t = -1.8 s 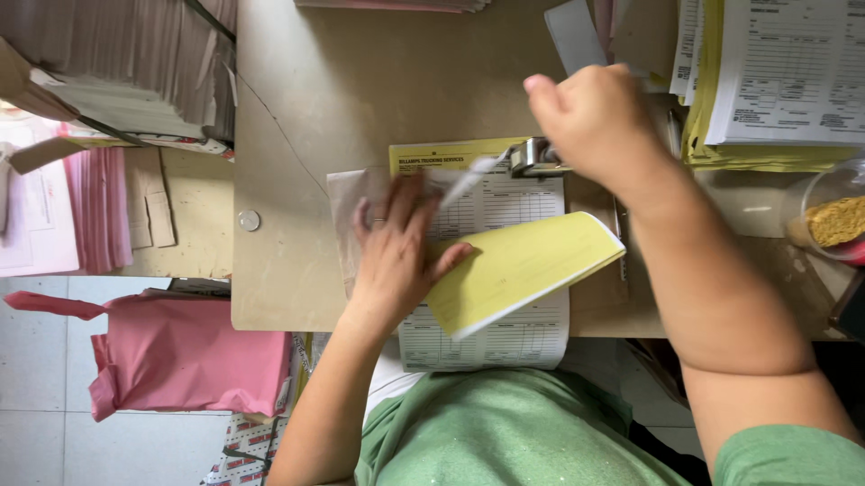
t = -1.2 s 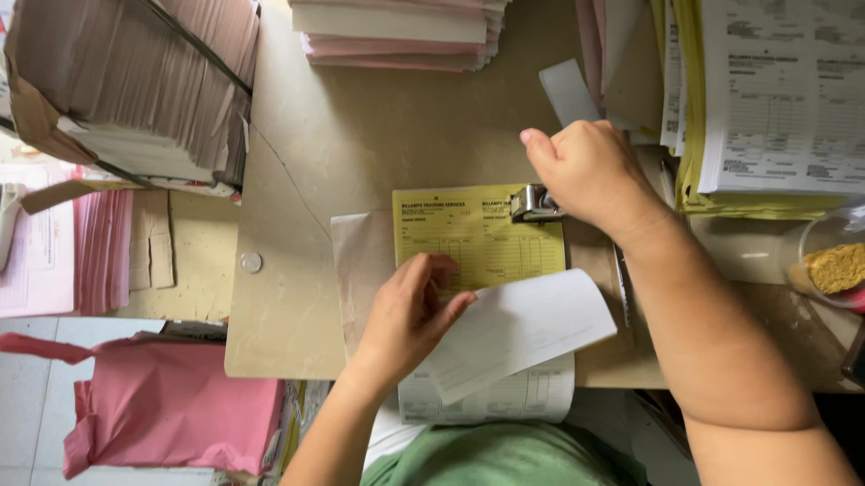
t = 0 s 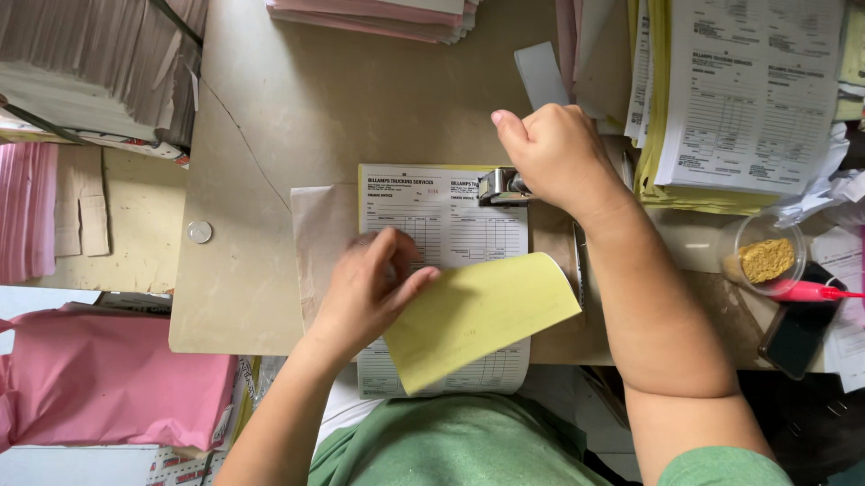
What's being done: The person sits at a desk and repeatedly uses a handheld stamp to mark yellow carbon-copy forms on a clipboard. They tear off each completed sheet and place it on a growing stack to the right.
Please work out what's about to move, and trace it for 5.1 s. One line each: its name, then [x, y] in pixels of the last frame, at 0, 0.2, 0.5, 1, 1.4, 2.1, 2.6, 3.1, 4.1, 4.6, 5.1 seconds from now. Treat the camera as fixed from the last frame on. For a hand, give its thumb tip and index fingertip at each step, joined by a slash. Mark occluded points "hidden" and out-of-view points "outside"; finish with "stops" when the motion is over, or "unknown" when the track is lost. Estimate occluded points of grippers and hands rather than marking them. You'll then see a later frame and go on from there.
metal numbering stamp: [503, 186] [502, 188] [501, 190] [526, 157] [503, 189] [503, 186] [499, 189] [493, 189] [498, 189] [514, 173] [498, 190]
left hand: [437, 278]/[418, 262] [422, 254]/[380, 202] [424, 251]/[377, 194] [448, 312]/[447, 269] [441, 277]/[413, 250] [433, 268]/[384, 196] [431, 275]/[416, 266] [431, 259]/[379, 192] [434, 267]/[373, 191] [449, 321]/[428, 305] [424, 262]/[384, 208]
right hand: [503, 121]/[535, 172] [500, 122]/[530, 175] [501, 125]/[533, 178] [545, 79]/[587, 156] [502, 120]/[546, 160] [500, 114]/[531, 170] [496, 117]/[546, 152] [494, 127]/[527, 174] [498, 120]/[545, 160] [519, 97]/[565, 153] [495, 118]/[543, 159]

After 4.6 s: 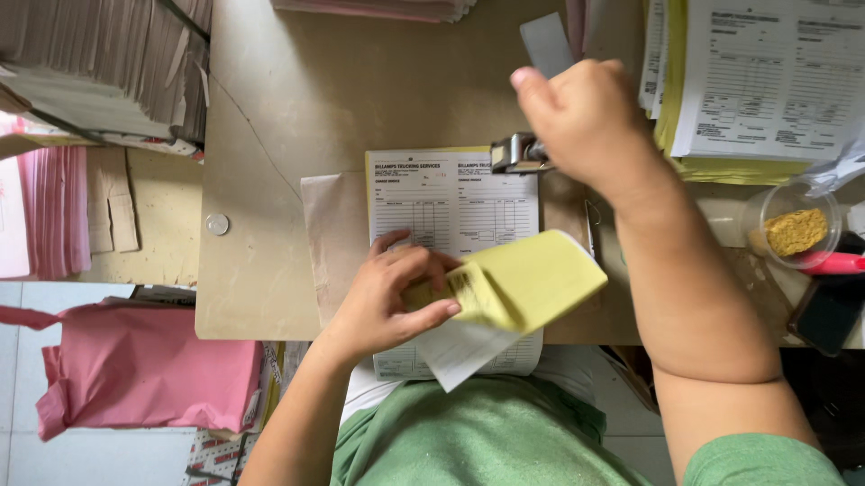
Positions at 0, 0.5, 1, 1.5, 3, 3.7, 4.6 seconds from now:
metal numbering stamp: [519, 154] [504, 172] [524, 143] [525, 145] [520, 148] [506, 171] [508, 172]
left hand: [458, 304]/[437, 289] [433, 248]/[392, 197] [443, 276]/[385, 195] [442, 277]/[427, 229] [443, 272]/[407, 197] [439, 244]/[387, 186] [430, 259]/[427, 231]
right hand: [520, 75]/[571, 130] [498, 99]/[549, 138] [536, 58]/[590, 120] [536, 55]/[596, 113] [523, 73]/[571, 136] [496, 104]/[535, 155] [501, 102]/[537, 152]

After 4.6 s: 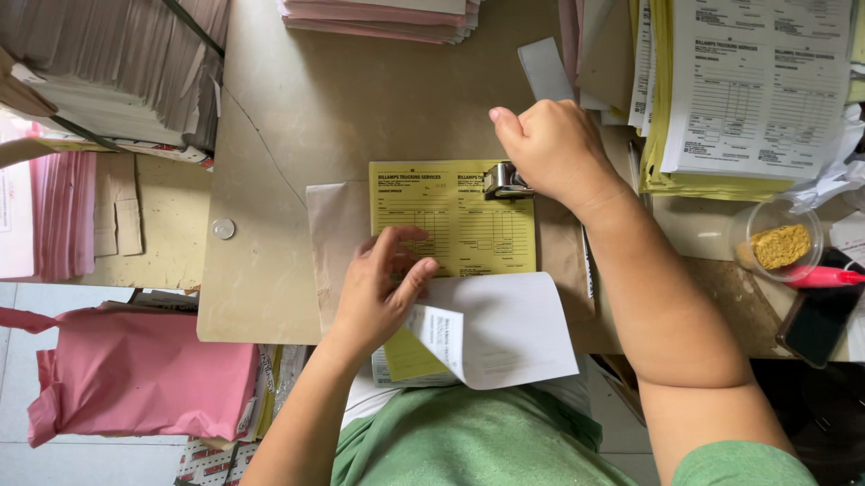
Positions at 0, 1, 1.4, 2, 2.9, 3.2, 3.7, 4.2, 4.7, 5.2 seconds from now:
metal numbering stamp: [506, 181] [508, 163] [505, 181] [520, 167] [556, 135] [540, 148] [506, 179] [501, 180] [501, 183] [517, 166]
left hand: [430, 262]/[428, 235] [458, 328]/[443, 258] [448, 280]/[417, 235] [452, 295]/[424, 220] [423, 247]/[445, 211] [420, 267]/[451, 239] [418, 299]/[421, 312] [415, 295]/[419, 305] [420, 288]/[425, 296] [409, 329]/[435, 313]
right hand: [499, 114]/[533, 163] [512, 88]/[563, 144] [499, 114]/[534, 161] [521, 95]/[561, 154] [575, 55]/[610, 130] [553, 68]/[598, 132] [498, 114]/[537, 165] [495, 117]/[532, 166] [494, 121]/[527, 173] [523, 95]/[565, 157]

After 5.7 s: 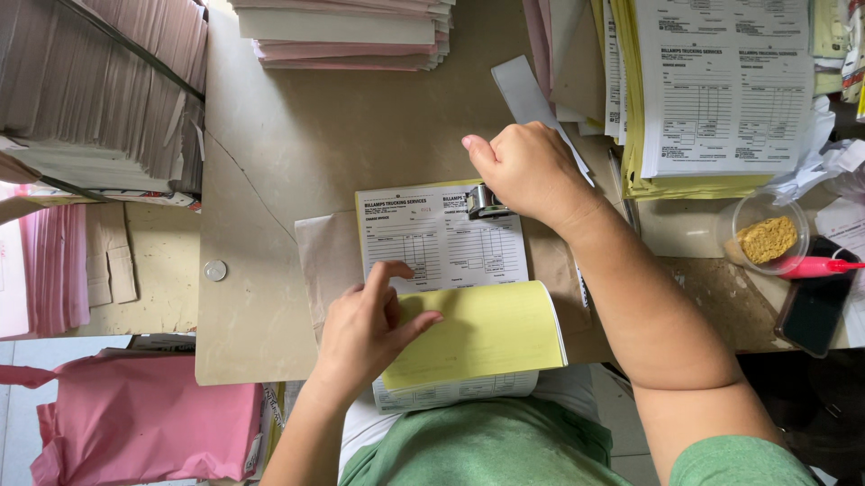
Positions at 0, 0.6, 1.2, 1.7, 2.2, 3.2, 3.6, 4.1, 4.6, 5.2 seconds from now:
metal numbering stamp: [485, 203] [471, 202] [507, 194] [474, 190] [478, 202] [482, 200] [478, 203] [483, 198] [460, 193] [480, 196]
pad of white and yellow forms: [446, 294] [451, 297] [475, 286] [431, 293] [442, 298] stops
left hand: [430, 321]/[408, 275] [487, 315]/[483, 261] [472, 303]/[473, 290] [409, 316]/[369, 245] [420, 310]/[361, 210] [419, 305]/[399, 268] [424, 301]/[370, 223] [392, 344]/[402, 295] [435, 303]/[397, 245] [417, 335]/[418, 254]
right hand: [474, 141]/[508, 187] [446, 149]/[474, 193] [479, 121]/[502, 166] [456, 122]/[485, 166] [459, 138]/[487, 177] [466, 137]/[506, 180] [467, 137]/[504, 183] [470, 130]/[519, 161] [455, 125]/[509, 157] [472, 128]/[528, 157]

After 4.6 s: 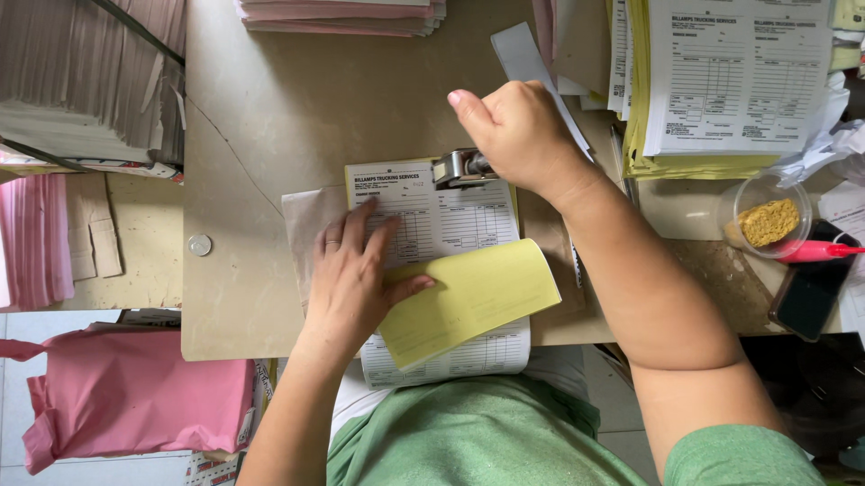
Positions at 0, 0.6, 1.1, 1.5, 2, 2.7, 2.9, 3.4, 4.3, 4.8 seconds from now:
metal numbering stamp: [461, 169] [482, 172] [482, 155] [492, 161] [510, 157] [476, 175] [487, 174] [482, 179] [472, 176] [486, 146]
left hand: [433, 283]/[394, 223] [414, 315]/[416, 233] [536, 295]/[514, 253] [535, 299]/[510, 251] [536, 290]/[517, 243] [546, 296]/[538, 249] [534, 294]/[533, 253] [414, 290]/[366, 210] [410, 283]/[353, 189] [414, 311]/[409, 274]
right hand: [456, 96]/[513, 131] [475, 99]/[533, 131] [486, 72]/[527, 136] [508, 74]/[539, 154] [536, 72]/[561, 153] [468, 106]/[511, 153] [475, 107]/[515, 152] [468, 106]/[520, 139] [464, 113]/[507, 158] [488, 59]/[545, 114]

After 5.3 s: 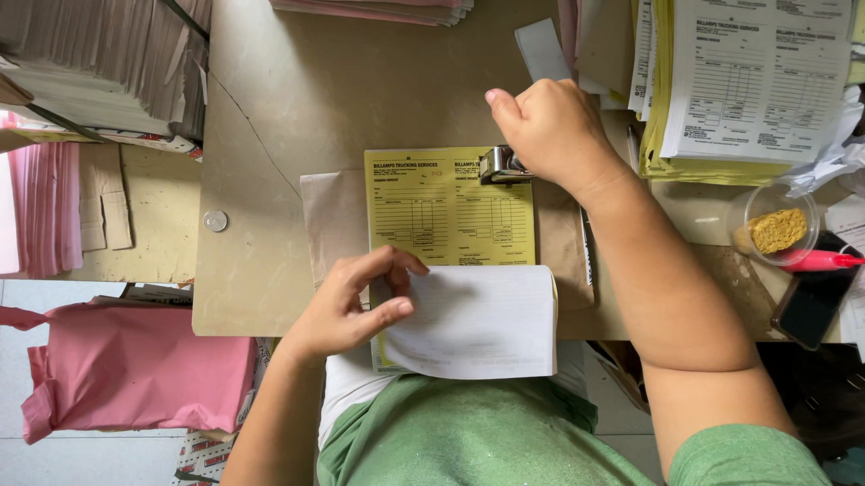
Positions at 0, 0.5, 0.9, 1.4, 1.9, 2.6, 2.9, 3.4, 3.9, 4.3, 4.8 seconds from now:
metal numbering stamp: [503, 166] [503, 167] [502, 164] [505, 160] [502, 167] [509, 161] [503, 165] [519, 135] [505, 167] stops
left hand: [413, 301]/[420, 277] [421, 274]/[377, 182] [421, 268]/[375, 175] [382, 280]/[429, 276] [434, 260]/[377, 183] [398, 275]/[427, 260] [429, 274]/[411, 234] [440, 280]/[420, 222] [434, 255]/[399, 223] [431, 254]/[387, 184] [411, 270]/[426, 253]
right hand: [497, 91]/[548, 128] [498, 98]/[548, 125] [500, 89]/[544, 144] [502, 86]/[557, 123] [498, 98]/[549, 131] [509, 88]/[562, 131] [500, 94]/[549, 126] [533, 63]/[584, 121] [499, 95]/[549, 131] [500, 100]/[541, 147] [504, 94]/[556, 126]

